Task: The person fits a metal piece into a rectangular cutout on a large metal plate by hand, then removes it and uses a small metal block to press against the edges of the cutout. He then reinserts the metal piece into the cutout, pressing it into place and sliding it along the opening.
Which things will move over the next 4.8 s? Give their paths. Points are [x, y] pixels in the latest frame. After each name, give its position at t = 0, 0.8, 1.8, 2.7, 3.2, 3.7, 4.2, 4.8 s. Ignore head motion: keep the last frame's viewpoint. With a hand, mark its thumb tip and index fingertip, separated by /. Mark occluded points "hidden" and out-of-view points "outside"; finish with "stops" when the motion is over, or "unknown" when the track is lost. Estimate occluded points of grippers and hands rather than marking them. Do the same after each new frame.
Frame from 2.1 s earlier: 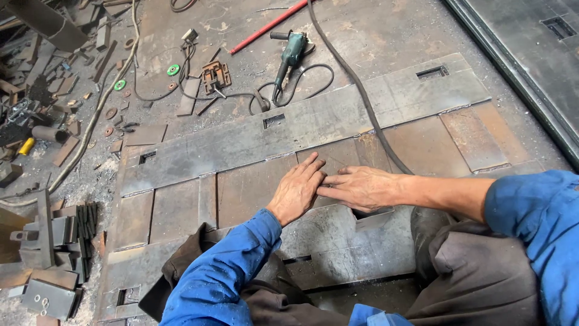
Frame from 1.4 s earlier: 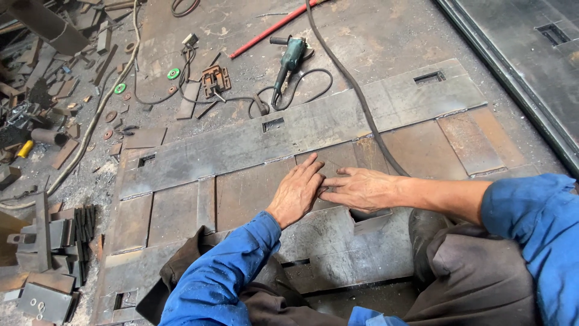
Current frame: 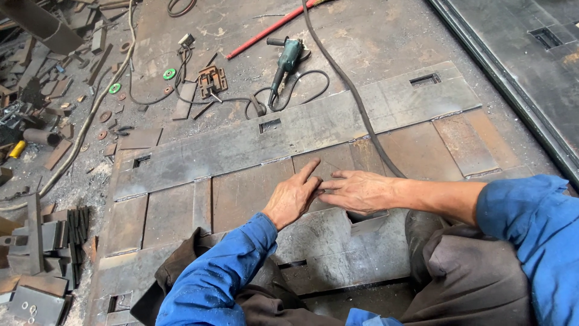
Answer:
left hand: [317, 192]/[317, 182] [318, 185]/[319, 175] [316, 186]/[319, 175] [319, 188]/[320, 176] [320, 192]/[319, 180] [332, 195]/[334, 188] [335, 197]/[329, 199] [334, 198]/[325, 197]
right hand: [343, 205]/[323, 197] [344, 201]/[328, 193] [341, 214]/[333, 199] [342, 216]/[338, 201] [345, 220]/[338, 206] [346, 238]/[350, 224] [345, 233]/[343, 225] [341, 229]/[342, 223]

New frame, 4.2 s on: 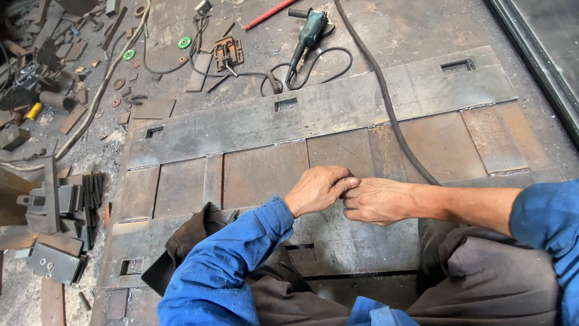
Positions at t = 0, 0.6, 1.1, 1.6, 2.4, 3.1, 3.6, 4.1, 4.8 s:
left hand: [355, 182]/[348, 184] [354, 184]/[344, 182] [353, 191]/[352, 179] [353, 201]/[342, 198] [365, 232]/[363, 214] [368, 217]/[358, 218] [369, 209]/[367, 205] [367, 210]/[362, 202] [368, 211]/[358, 203]
right hand: [361, 220]/[360, 212] [357, 216]/[359, 209] [357, 227]/[351, 214] [360, 242]/[350, 232] [377, 284]/[360, 274] [372, 275]/[355, 265] [369, 279]/[354, 258] [367, 267]/[355, 253] [366, 266]/[356, 253]

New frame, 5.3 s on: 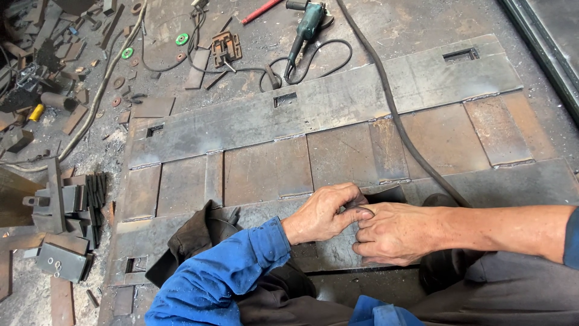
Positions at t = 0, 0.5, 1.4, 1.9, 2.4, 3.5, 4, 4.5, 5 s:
left hand: [368, 218]/[360, 207] [365, 216]/[362, 210] [357, 202]/[360, 192] [355, 201]/[356, 192] [354, 200]/[355, 193] [354, 195]/[357, 194] [350, 206]/[333, 200] [354, 157]/[353, 174] [346, 166]/[325, 124]
right hand: [371, 265]/[360, 251] [376, 279]/[358, 258] [371, 271]/[364, 248] [369, 270]/[363, 248] [368, 270]/[358, 247] [353, 245]/[376, 239] [359, 213]/[388, 213] [348, 198]/[378, 200] [362, 185]/[341, 143]

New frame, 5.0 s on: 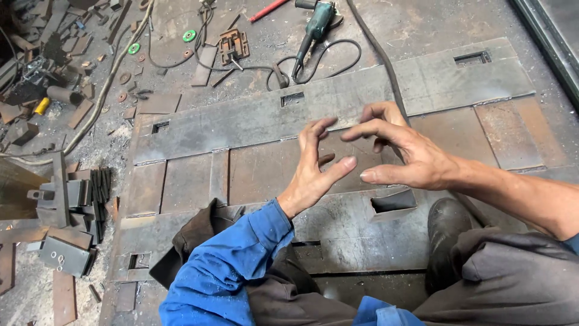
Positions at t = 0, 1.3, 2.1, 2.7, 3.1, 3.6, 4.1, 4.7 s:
left hand: [352, 163]/[332, 120] [346, 176]/[331, 124] [347, 179]/[338, 131] [346, 178]/[340, 133] [344, 172]/[340, 132] [344, 171]/[345, 142] [342, 170]/[346, 148] [357, 188]/[364, 181]
right hand: [368, 181]/[348, 139] [359, 201]/[335, 167] [360, 196]/[340, 165] [359, 202]/[347, 177] [358, 203]/[346, 178] [359, 203]/[347, 181] [357, 207]/[347, 185] [358, 239]/[355, 231]

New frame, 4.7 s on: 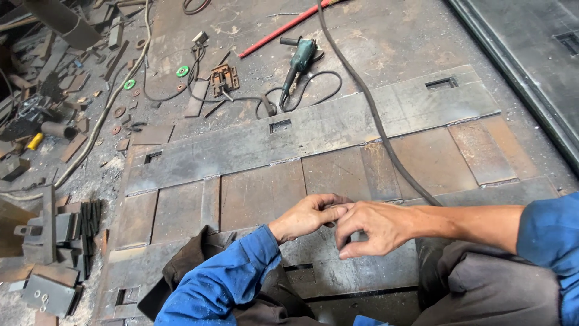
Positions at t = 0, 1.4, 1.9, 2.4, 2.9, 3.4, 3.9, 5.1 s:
left hand: [344, 210]/[350, 203] [346, 200]/[347, 207] [346, 203]/[349, 205] [344, 198]/[346, 211] [345, 195]/[344, 216] [346, 197]/[345, 210] [349, 204]/[351, 202] [344, 186]/[348, 196]
right hand: [346, 260]/[344, 252] [349, 264]/[349, 248] [350, 263]/[347, 249] [346, 264]/[342, 251] [344, 264]/[339, 253] [348, 263]/[342, 251] [346, 256]/[339, 244] [338, 242]/[337, 231]

